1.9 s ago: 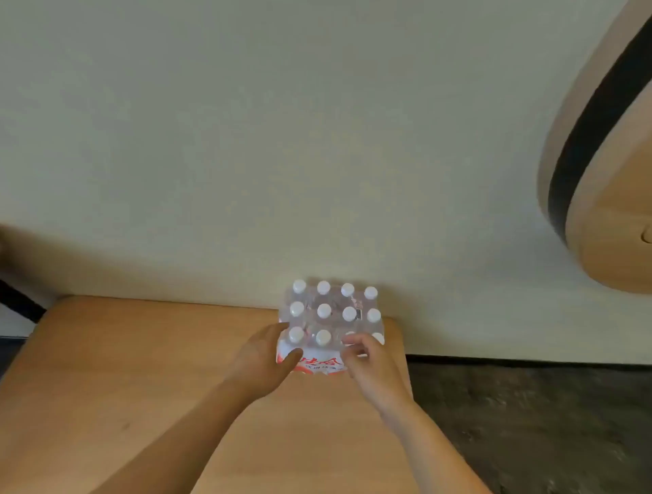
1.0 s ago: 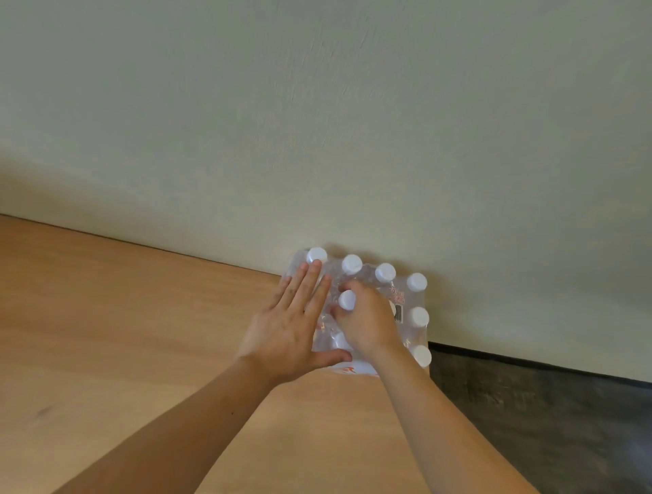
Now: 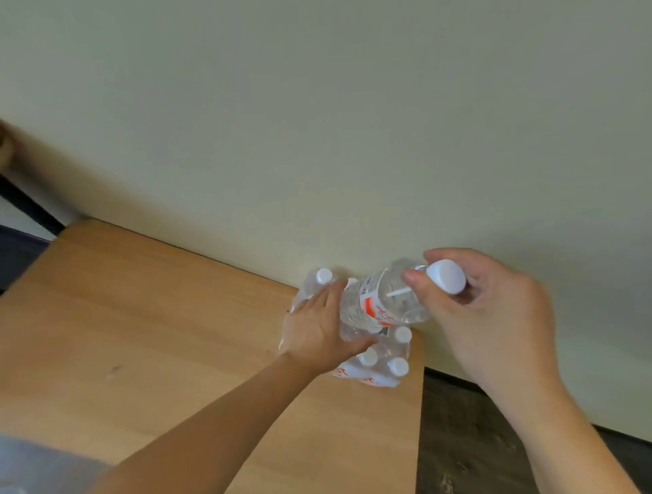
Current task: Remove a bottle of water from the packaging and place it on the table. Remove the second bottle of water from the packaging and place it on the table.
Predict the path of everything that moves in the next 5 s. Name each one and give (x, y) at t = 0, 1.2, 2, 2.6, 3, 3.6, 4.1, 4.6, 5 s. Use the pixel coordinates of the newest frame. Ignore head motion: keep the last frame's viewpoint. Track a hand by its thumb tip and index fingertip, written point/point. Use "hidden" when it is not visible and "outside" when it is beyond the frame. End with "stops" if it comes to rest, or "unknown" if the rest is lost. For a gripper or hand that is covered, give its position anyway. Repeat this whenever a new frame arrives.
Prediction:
clear water bottle with white cap and red label: (395, 292) hidden outside outside outside stops

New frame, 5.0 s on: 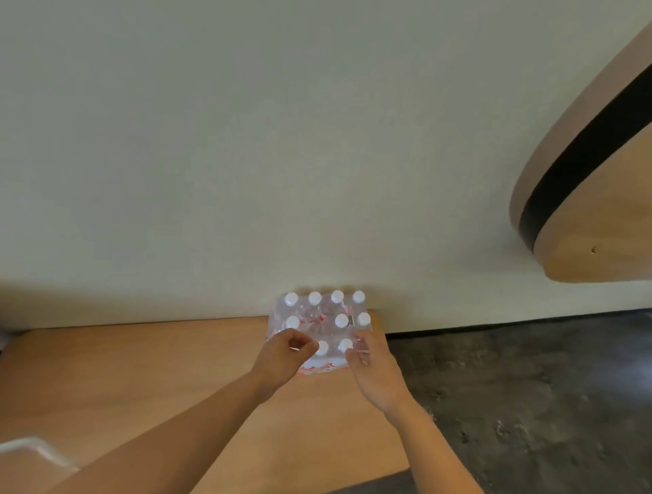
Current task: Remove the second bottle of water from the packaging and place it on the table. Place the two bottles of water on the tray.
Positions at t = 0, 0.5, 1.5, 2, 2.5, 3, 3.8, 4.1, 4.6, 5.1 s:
clear water bottle with white cap and red label: (340, 326) (338, 325) (336, 294) (242, 315) hidden hidden hidden hidden hidden outside
left hand: (316, 344)/(313, 346) (331, 342)/(308, 307) (347, 314)/(321, 287) (268, 354)/(222, 302) outside unknown
right hand: (348, 348)/(347, 333) (337, 320)/(331, 304) (345, 285)/(340, 277) (205, 380)/(154, 295) unknown

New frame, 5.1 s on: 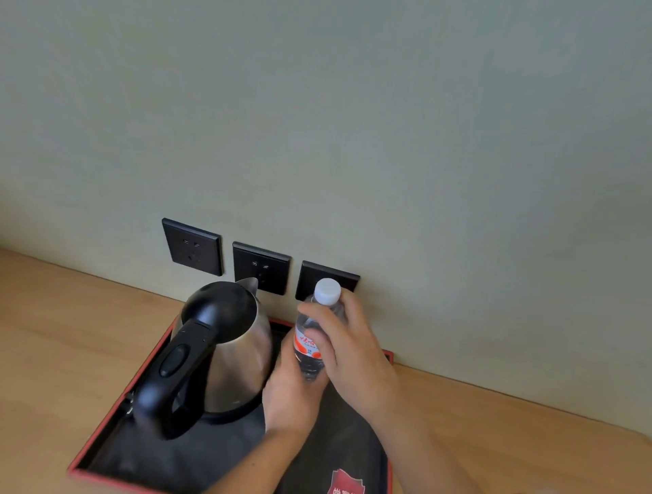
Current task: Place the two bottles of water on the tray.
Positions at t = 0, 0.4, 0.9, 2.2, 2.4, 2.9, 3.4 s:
clear water bottle with white cap and red label: outside outside outside (404, 358) (384, 344) (372, 346) (372, 349)
left hand: (329, 364)/(303, 330) (330, 379)/(298, 333) outside/(470, 486) (415, 385)/(389, 331) (390, 375)/(372, 328) (381, 372)/(354, 330) (364, 406)/(342, 363)
right hand: (311, 331)/(301, 307) (335, 335)/(316, 314) outside/(620, 487) (417, 345)/(400, 334) (391, 331)/(376, 320) (373, 330)/(360, 323) (373, 333)/(363, 319)

